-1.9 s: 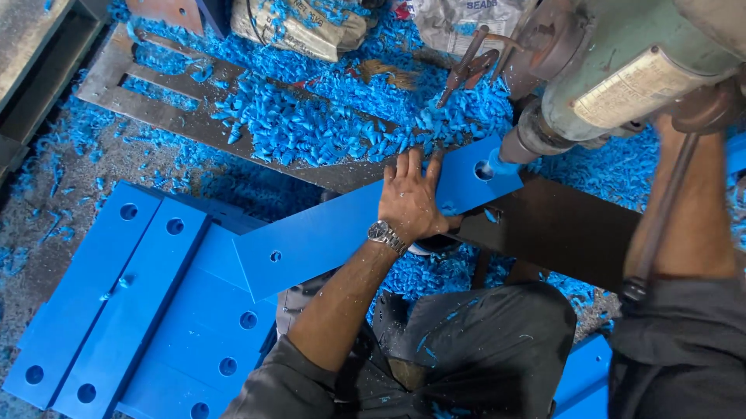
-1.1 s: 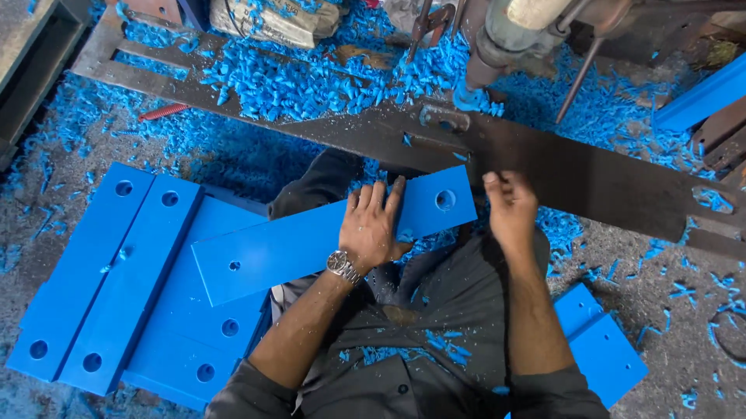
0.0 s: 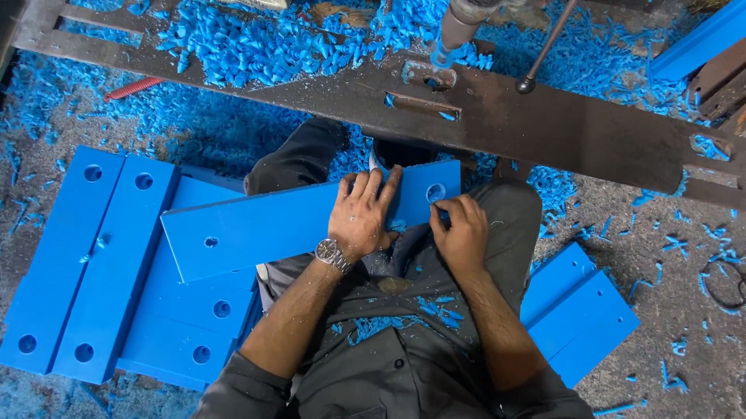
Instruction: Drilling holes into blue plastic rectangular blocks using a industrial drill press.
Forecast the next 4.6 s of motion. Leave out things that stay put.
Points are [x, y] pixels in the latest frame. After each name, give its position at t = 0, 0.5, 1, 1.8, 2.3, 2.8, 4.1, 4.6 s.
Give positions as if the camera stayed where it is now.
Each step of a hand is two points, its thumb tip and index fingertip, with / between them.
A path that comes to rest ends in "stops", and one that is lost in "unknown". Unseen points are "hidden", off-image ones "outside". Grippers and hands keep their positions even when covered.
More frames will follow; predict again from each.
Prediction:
blue plastic block: [312, 221] [315, 219] [321, 218] [325, 219] [319, 218] [318, 219] [488, 161] [344, 202]
left hand: [390, 238]/[395, 165] [395, 240]/[400, 168] [396, 241]/[402, 167] [394, 250]/[397, 170] [393, 252]/[399, 173] [390, 253]/[400, 183] [404, 212]/[394, 159] [341, 245]/[344, 167]
right hand: [431, 209]/[439, 205] [445, 195]/[448, 196] [442, 213]/[442, 204] [475, 203]/[489, 193] [430, 204]/[438, 198] [510, 180]/[518, 168] [474, 204]/[488, 198] [434, 176]/[417, 174]

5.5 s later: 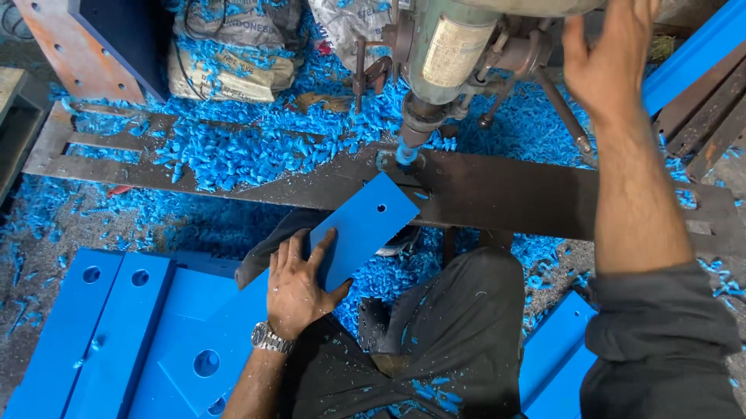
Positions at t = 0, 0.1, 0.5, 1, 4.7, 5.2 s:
blue plastic block: [297, 291] [297, 287] [304, 281] [333, 238] [330, 242] [327, 241]
drill press feed handle: [532, 52] [540, 45] [532, 57] [538, 67] hidden hidden
left hand: [347, 285]/[331, 228] [351, 282]/[334, 225] [360, 275]/[346, 216] [394, 225]/[373, 175] [413, 217]/[364, 171] [408, 220]/[365, 170]

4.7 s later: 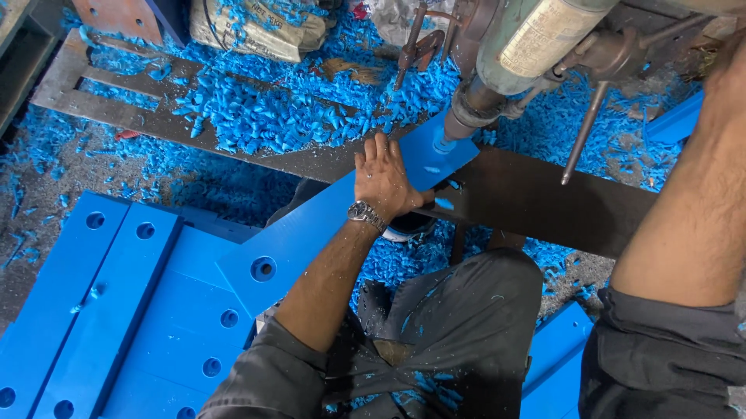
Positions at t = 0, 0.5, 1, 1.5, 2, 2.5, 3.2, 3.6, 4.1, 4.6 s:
drill press feed handle: hidden hidden [610, 62] [622, 68] [634, 62] [642, 66] [631, 57] [636, 56] [620, 52] [630, 48]

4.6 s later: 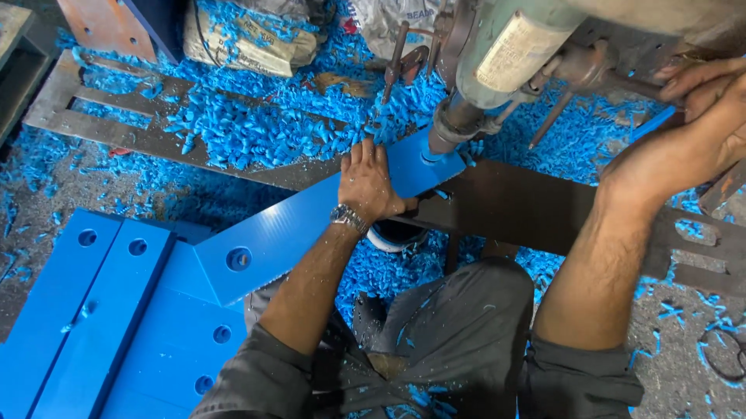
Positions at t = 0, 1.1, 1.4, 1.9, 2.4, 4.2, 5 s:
blue plastic block: [329, 214] [328, 212] [332, 213] [332, 210] [332, 208] [339, 220] [322, 301]
drill press feed handle: [592, 66] [583, 65] [586, 63] [580, 63] [583, 60] [606, 69] [511, 170]
left hand: [414, 205]/[377, 150] [411, 205]/[377, 155] [410, 207]/[379, 148] [412, 204]/[381, 151] [412, 202]/[380, 148] [417, 209]/[380, 154] [404, 303]/[384, 234]
right hand: outside/[677, 116] [733, 116]/[671, 139] [729, 116]/[665, 136] [717, 130]/[666, 147] [715, 129]/[650, 142] outside/[610, 21] [471, 255]/[470, 255]

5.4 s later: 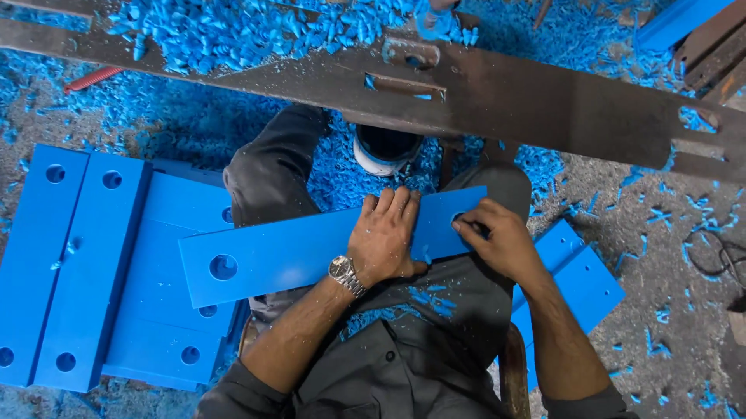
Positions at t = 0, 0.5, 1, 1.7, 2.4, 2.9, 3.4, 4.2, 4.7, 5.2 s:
blue plastic block: [338, 247] [340, 250] [338, 251] [339, 250] [329, 257] [279, 308] [4, 414] [149, 311] stops
blue plastic block: [568, 283] [568, 283] [568, 283] [568, 283] [568, 283] [568, 283] [568, 283] [568, 283] [568, 283] [643, 321]
left hand: [420, 270]/[414, 195] [422, 272]/[415, 199] [421, 271]/[412, 198] [422, 273]/[414, 198] [373, 179]/[353, 156] [316, 327]/[314, 252] [181, 335]/[131, 301] [180, 280]/[152, 267] [530, 316]/[536, 290] [545, 300]/[550, 279]
right hand: [456, 229]/[461, 223] [456, 232]/[458, 225] [455, 233]/[456, 227] [461, 242]/[462, 237] [432, 268]/[436, 207] [380, 289]/[347, 231] [320, 272]/[311, 237] [410, 260]/[409, 237] [530, 320]/[537, 324] [504, 325]/[532, 361]

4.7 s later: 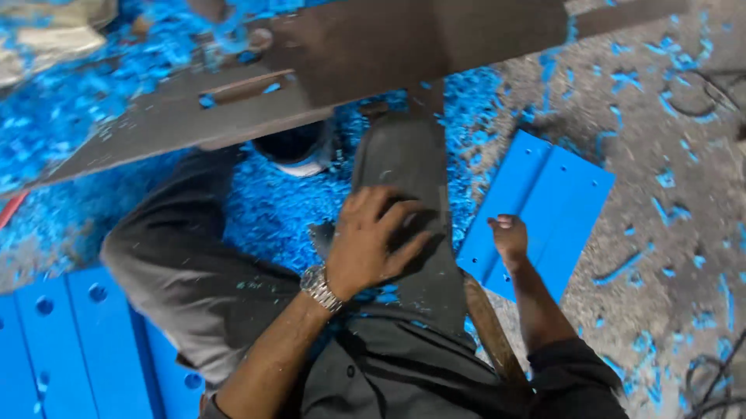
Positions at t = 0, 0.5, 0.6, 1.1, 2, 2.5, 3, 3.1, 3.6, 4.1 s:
blue plastic block: [539, 221] [512, 203] [513, 203] [515, 204] [381, 236] [132, 275] [136, 239] [132, 235] [149, 198] [158, 178]
left hand: [419, 232]/[413, 204] [464, 201]/[460, 178] [463, 200]/[459, 177] [464, 206]/[464, 181] [419, 314]/[479, 242] [223, 271]/[213, 195] [220, 243]/[183, 173] [219, 231]/[183, 161] [230, 179]/[184, 107] [243, 130]/[183, 65]
right hand: [492, 218]/[500, 218] [475, 234]/[516, 252] [478, 225]/[516, 251] [469, 232]/[517, 241] [497, 329]/[506, 242] [400, 100]/[405, 35] outside outside outside outside

